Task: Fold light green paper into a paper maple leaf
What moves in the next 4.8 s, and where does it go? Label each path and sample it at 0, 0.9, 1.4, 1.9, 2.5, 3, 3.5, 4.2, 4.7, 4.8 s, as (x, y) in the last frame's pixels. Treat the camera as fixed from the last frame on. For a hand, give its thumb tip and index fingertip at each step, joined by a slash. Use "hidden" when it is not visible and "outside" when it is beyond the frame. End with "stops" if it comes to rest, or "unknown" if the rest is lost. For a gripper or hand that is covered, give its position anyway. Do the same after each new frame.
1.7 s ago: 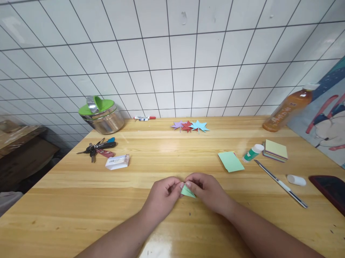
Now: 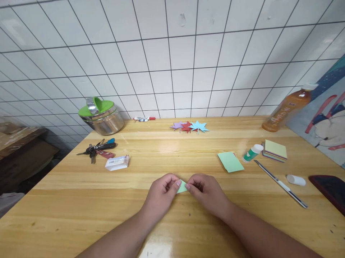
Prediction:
folded light green paper: (182, 187) (181, 196) (184, 192) (188, 192) (184, 178) (187, 178) stops
left hand: (181, 181)/(180, 189) (183, 187)/(182, 192) (184, 186)/(183, 194) (186, 191)/(187, 196) (180, 178)/(180, 184) (184, 182)/(184, 186) (186, 186)/(186, 190) (188, 188)/(187, 193) (188, 188)/(187, 191) (187, 186)/(187, 189)
right hand: (188, 185)/(190, 193) (186, 192)/(187, 197) (188, 187)/(190, 192) (189, 188)/(190, 192) (192, 188)/(183, 187) (191, 188)/(186, 187) (188, 183)/(189, 187) (188, 184)/(189, 186) stops

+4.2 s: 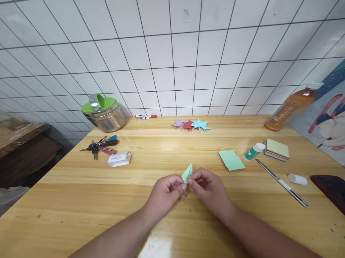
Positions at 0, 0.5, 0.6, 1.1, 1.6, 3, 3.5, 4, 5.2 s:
folded light green paper: (187, 174) (187, 174) (187, 173) (188, 174) (189, 174) (188, 173) (186, 180) (186, 179) (181, 179)
left hand: (189, 185)/(187, 190) (189, 184)/(187, 188) (188, 183)/(188, 186) (186, 182)/(183, 187) (185, 182)/(184, 186) (186, 182)/(184, 184) (184, 180)/(184, 180) (185, 183)/(185, 181) (184, 183)/(184, 188)
right hand: (189, 181)/(190, 183) (189, 179)/(192, 181) (189, 179)/(191, 181) (186, 183)/(190, 167) (186, 183)/(192, 186) (187, 180)/(189, 182) (189, 184)/(192, 190) (189, 184)/(191, 188) (191, 183)/(185, 178)

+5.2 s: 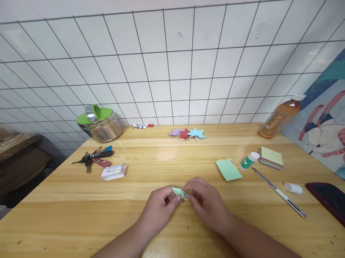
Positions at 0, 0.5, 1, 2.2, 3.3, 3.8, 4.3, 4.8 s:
right hand: (189, 196)/(183, 191) (188, 196)/(184, 189) (190, 194)/(185, 195) (191, 197)/(185, 196) (190, 196)/(180, 197) (189, 197)/(184, 196) (187, 195)/(184, 192) (186, 196)/(188, 200)

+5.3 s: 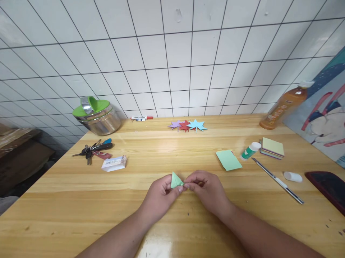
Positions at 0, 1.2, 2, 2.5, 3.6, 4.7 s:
left hand: (183, 187)/(183, 189) (184, 187)/(183, 190) (184, 186)/(185, 187) (187, 191)/(189, 188) (186, 189)/(189, 191) (186, 186)/(188, 194)

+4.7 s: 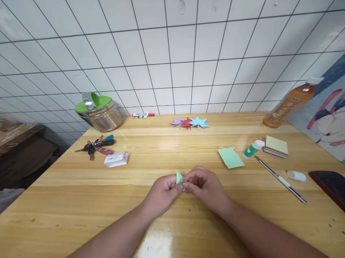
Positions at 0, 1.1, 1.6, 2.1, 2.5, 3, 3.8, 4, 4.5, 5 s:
folded light green paper: (180, 178) (179, 179) (179, 178) (183, 180) (183, 176) (186, 183) (184, 174) (184, 174) (184, 178) (184, 180)
left hand: (187, 183)/(190, 190) (184, 182)/(188, 187) (187, 183)/(188, 177) (186, 187)/(180, 162) (187, 185)/(188, 181) (188, 190)/(187, 198) (180, 175)/(182, 174) (182, 177)/(181, 175) (185, 180)/(183, 180) (184, 182)/(184, 182)
right hand: (185, 184)/(184, 182) (186, 184)/(183, 185) (188, 182)/(185, 178) (186, 179)/(188, 186) (187, 178)/(189, 184) (188, 178)/(192, 185) (188, 177)/(194, 184) (188, 177)/(192, 183) (191, 182)/(182, 174) (190, 180)/(183, 176)

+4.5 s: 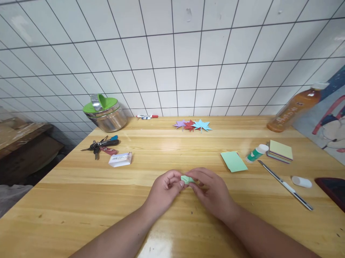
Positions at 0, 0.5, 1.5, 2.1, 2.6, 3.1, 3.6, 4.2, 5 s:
folded light green paper: (187, 180) (187, 182) (190, 190) (187, 188) (181, 181) (184, 184) (181, 187) (183, 188) (182, 182)
left hand: (188, 181)/(185, 181) (186, 184)/(187, 184) (188, 187)/(189, 189) (185, 183)/(185, 182) (183, 176)/(182, 174) (188, 183)/(185, 180) (187, 182)/(184, 182) (186, 183)/(184, 183) (189, 188)/(187, 177)
right hand: (193, 184)/(184, 176) (192, 182)/(186, 178) (192, 183)/(187, 175) (193, 183)/(190, 182) (195, 184)/(184, 178) (192, 183)/(187, 182) (191, 184)/(187, 188) (193, 184)/(188, 179) (192, 184)/(191, 188)

